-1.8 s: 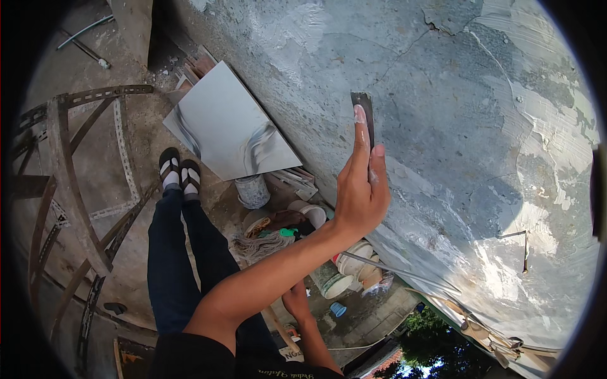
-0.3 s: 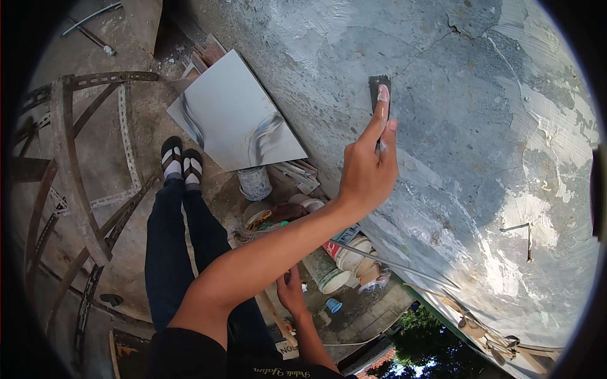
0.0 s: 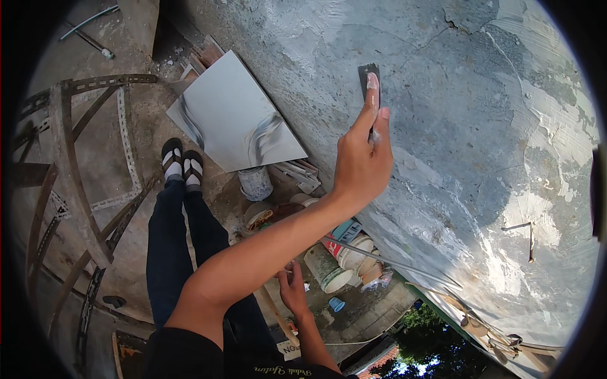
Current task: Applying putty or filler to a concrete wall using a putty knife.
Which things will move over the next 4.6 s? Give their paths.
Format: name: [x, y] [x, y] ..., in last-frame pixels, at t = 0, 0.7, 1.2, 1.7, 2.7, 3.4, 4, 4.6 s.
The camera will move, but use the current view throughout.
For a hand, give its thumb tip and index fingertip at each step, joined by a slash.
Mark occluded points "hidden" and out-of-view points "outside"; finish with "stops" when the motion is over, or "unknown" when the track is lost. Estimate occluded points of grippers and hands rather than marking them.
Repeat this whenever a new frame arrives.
metal putty knife: [370, 97] [374, 102] [371, 96] [349, 74] [363, 92] [362, 98] [359, 93] [350, 85]
left hand: [379, 106]/[356, 70] [385, 114]/[363, 77] [386, 114]/[369, 82] [371, 92]/[347, 57] [376, 105]/[361, 80] [371, 109]/[356, 80] [369, 100]/[348, 72] [362, 94]/[346, 73]

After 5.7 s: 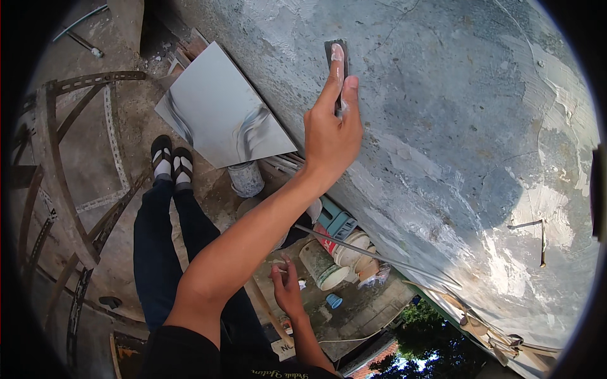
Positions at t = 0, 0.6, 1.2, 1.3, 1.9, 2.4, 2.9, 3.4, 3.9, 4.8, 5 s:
metal putty knife: [339, 76] [343, 71] [303, 173] [294, 184] [348, 159] [354, 123] [355, 117] [358, 144] [355, 131] [353, 135] [355, 117]
left hand: [357, 85]/[332, 55] [364, 83]/[344, 53] [294, 179]/[305, 152] [282, 193]/[297, 180] [160, 194]/[163, 198] [147, 205]/[150, 205] [139, 199]/[143, 199] [153, 196]/[157, 194] [145, 200]/[148, 198] stops
right hand: [274, 269]/[281, 256] [267, 275]/[275, 261] [314, 216]/[323, 185] [288, 208]/[299, 179] [349, 163]/[337, 177] [353, 129]/[347, 144] [354, 128]/[346, 140] [355, 142]/[341, 154] [354, 132]/[340, 146] [352, 134]/[342, 153] [352, 126]/[342, 143]

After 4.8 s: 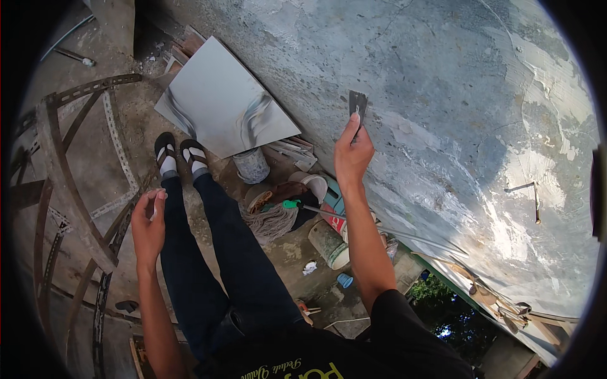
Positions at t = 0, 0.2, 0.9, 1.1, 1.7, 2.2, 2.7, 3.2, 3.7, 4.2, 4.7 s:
metal putty knife: [356, 115] [357, 97] [359, 97] [357, 102] [358, 115] [351, 128] [349, 125] [340, 106] [349, 123] [345, 103] [353, 117]
right hand: [355, 113]/[347, 132] [354, 106]/[346, 123] [357, 103]/[348, 122] [355, 103]/[347, 123] [352, 114]/[345, 129] [349, 130]/[344, 143] [345, 123]/[342, 136] [339, 111]/[337, 126] [344, 118]/[341, 134] [344, 111]/[340, 126] [351, 116]/[347, 132]

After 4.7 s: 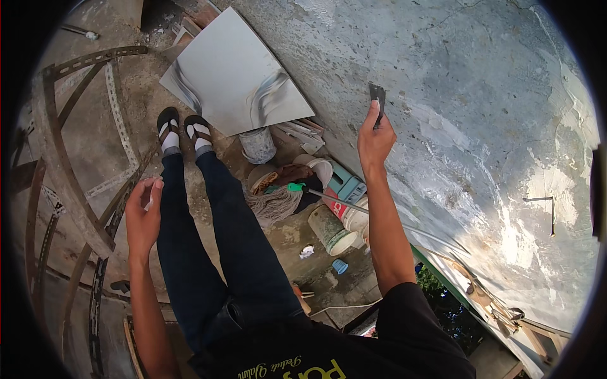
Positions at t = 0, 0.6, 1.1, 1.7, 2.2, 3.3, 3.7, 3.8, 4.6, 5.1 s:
metal putty knife: [377, 104] [374, 108] [364, 100] [352, 92] [355, 107] [354, 95] [358, 99] [358, 104] [360, 77] [344, 68]
left hand: [157, 183]/[158, 180] [157, 185]/[158, 182] [148, 191]/[150, 187] [149, 192]/[151, 190] [156, 190]/[158, 187] [164, 184]/[166, 181] [159, 189]/[160, 185] [158, 188]/[160, 184] [154, 186]/[156, 183] [151, 187]/[153, 184]
right hand: [375, 103]/[368, 119] [371, 105]/[363, 123] [359, 100]/[353, 114] [349, 93]/[345, 107] [353, 108]/[349, 119] [351, 105]/[345, 113] [355, 103]/[348, 117] [356, 105]/[350, 121] [356, 80]/[350, 99] [343, 78]/[341, 94]

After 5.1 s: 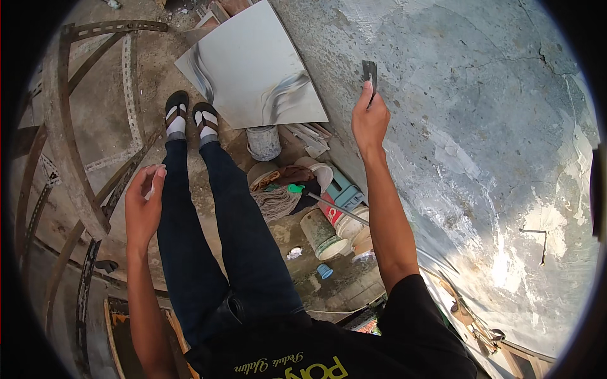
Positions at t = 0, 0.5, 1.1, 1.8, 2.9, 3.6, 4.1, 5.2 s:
metal putty knife: [370, 81] [376, 93] [379, 92] [373, 88] [387, 75] [392, 132] [403, 160] [404, 152]
left hand: [159, 171]/[161, 168] [152, 171]/[154, 168] [146, 177]/[148, 174] [145, 187]/[147, 182] [141, 192]/[143, 188] [154, 182]/[155, 180] [169, 180]/[167, 177] [174, 182]/[172, 179]
right hand: [368, 91]/[363, 106] [370, 89]/[363, 107] [374, 87]/[368, 107] [372, 90]/[364, 111] [382, 78]/[371, 99] [393, 136]/[383, 149] [401, 156]/[389, 168] [403, 155]/[392, 167]

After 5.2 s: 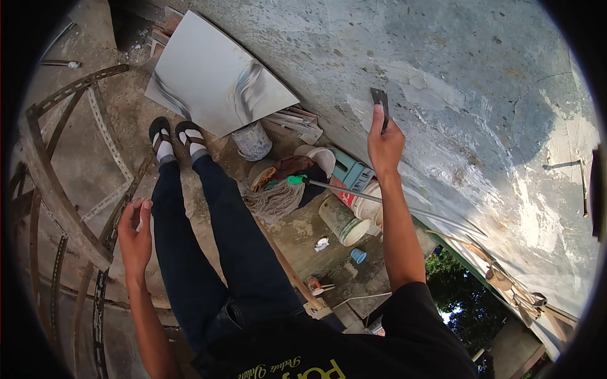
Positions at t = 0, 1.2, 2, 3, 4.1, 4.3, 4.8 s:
metal putty knife: [381, 109] [392, 118] [394, 130] [397, 119] [422, 153] [416, 131] [425, 147]
right hand: [380, 112]/[374, 130] [385, 115]/[380, 139] [391, 131]/[385, 151] [397, 126]/[392, 144] [417, 150]/[407, 169] [413, 139]/[405, 155] [421, 147]/[413, 167]

